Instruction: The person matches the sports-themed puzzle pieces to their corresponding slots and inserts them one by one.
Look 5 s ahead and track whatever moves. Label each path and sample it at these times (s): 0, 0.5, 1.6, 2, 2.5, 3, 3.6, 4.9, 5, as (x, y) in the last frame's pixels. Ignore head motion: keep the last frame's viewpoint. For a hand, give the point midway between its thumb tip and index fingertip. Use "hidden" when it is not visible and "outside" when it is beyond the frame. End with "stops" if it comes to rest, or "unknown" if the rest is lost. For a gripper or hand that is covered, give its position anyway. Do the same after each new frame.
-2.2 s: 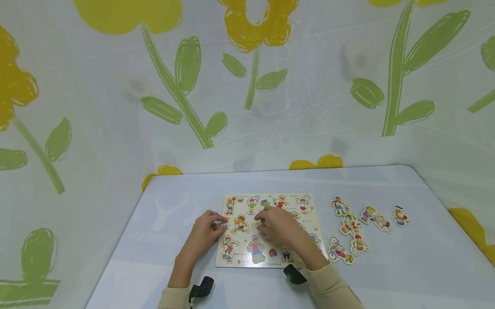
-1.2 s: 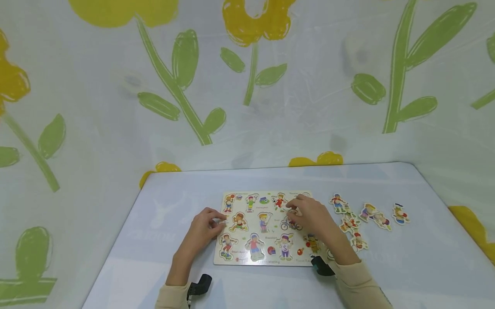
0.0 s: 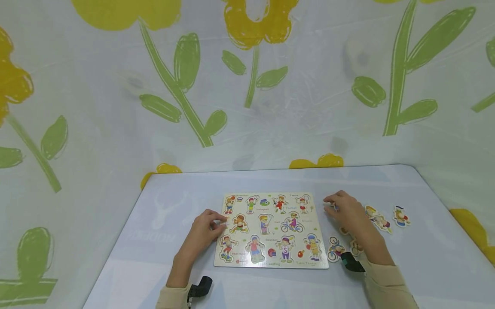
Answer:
swimmer puzzle piece with blue cap: hidden (339, 206) (339, 208) (340, 208) (339, 207) (336, 209) (320, 211) (274, 237) (270, 240)
right hand: (324, 206) (333, 204) (335, 206) (335, 207) (336, 207) (333, 207) (316, 208) (268, 236) (265, 239)

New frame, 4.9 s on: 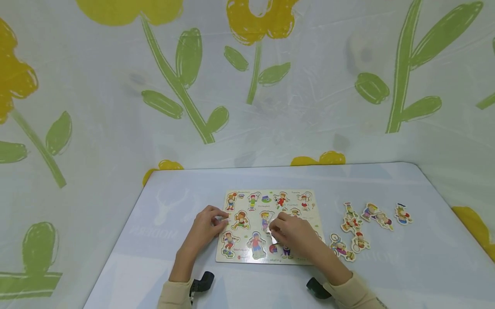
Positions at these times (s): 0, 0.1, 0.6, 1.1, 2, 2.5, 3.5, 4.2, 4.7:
swimmer puzzle piece with blue cap: (275, 234) (272, 237) (261, 244) (257, 246) stops
right hand: (269, 233) (267, 236) (257, 242) (252, 245) (252, 246) (252, 247) (259, 247) (279, 238) (303, 220)

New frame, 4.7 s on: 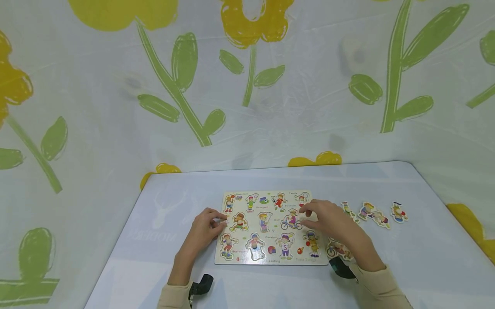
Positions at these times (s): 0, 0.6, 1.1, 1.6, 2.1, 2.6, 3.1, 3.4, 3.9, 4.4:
right hand: (301, 221) (331, 207) (346, 205) (353, 207) (356, 211) (361, 209) (366, 211) stops

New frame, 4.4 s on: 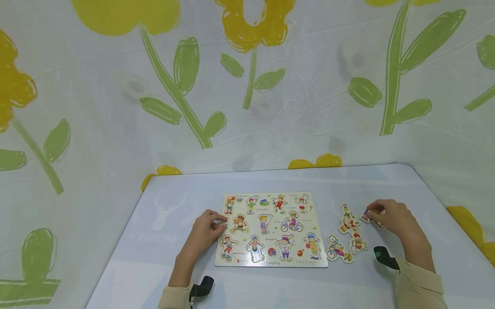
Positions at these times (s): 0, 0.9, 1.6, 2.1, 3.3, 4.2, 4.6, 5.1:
golfer puzzle piece in purple: (368, 215) (352, 209) (319, 215) (302, 221) (264, 224) stops
right hand: (368, 214) (349, 209) (317, 215) (299, 221) (261, 226) stops

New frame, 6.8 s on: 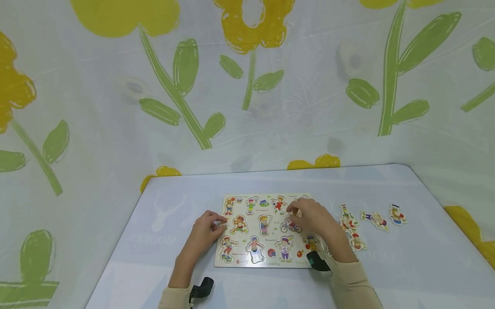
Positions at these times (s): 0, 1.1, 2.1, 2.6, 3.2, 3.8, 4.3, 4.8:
racket player puzzle piece in green shirt: (345, 214) (345, 214) (342, 213) (340, 209) (340, 209) (338, 209) (325, 208) (293, 208)
right hand: (287, 217) (339, 214) (343, 213) (341, 212) (340, 212) (337, 212) (324, 212) (291, 211)

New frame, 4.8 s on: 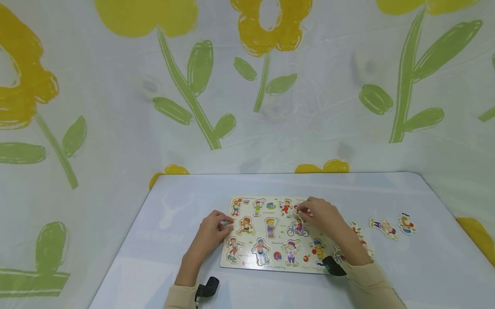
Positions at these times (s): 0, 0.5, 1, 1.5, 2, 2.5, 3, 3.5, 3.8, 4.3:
racket player puzzle piece in green shirt: (301, 212) (275, 208) (261, 207) stops
right hand: (298, 215) (270, 210) (261, 210) (258, 209) (256, 208) (256, 210) (255, 214) (269, 219) (285, 225) (320, 232)

